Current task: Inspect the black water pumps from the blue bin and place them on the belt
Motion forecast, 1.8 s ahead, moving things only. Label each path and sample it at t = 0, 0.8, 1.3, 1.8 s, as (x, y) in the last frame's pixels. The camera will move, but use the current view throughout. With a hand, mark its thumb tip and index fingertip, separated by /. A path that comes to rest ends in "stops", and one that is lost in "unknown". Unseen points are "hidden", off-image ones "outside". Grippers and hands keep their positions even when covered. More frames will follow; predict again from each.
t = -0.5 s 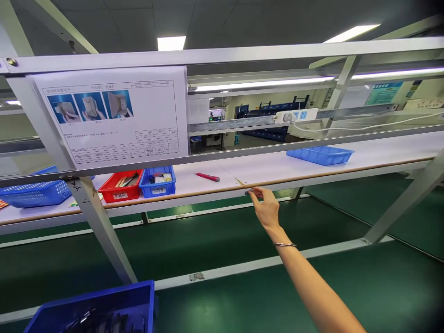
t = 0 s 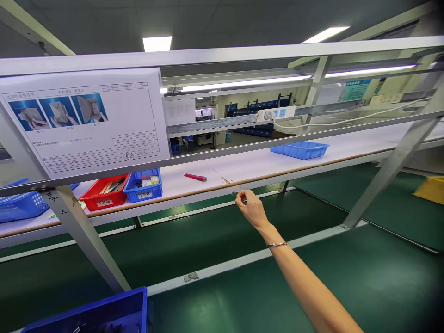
small silver sticker: (244, 200) outside outside outside
right hand: (234, 194)/(237, 197) outside outside outside

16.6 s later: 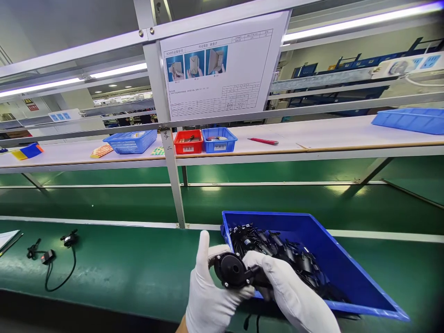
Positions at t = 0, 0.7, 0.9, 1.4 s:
black water pump with cord: (232, 270) (232, 271) (232, 272) (234, 237)
left hand: (247, 282)/(199, 230) (253, 289)/(204, 233) (248, 288)/(204, 237) (196, 257)/(201, 242)
right hand: (259, 258)/(248, 281) (251, 259)/(250, 284) (245, 275)/(246, 284) (251, 229)/(248, 254)

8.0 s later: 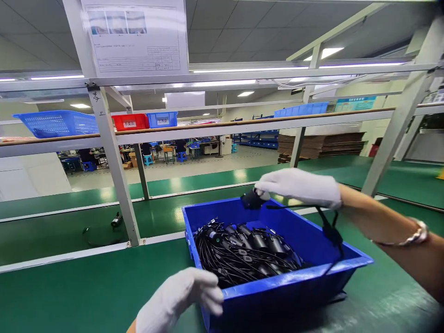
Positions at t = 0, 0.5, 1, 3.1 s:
black water pump with cord: (253, 199) (152, 223) (102, 210) (167, 253)
left hand: (193, 280)/(218, 284) (142, 218)/(151, 214) (90, 213)/(98, 204) (147, 238)/(167, 228)
right hand: (254, 183)/(262, 198) (170, 217)/(170, 219) unknown

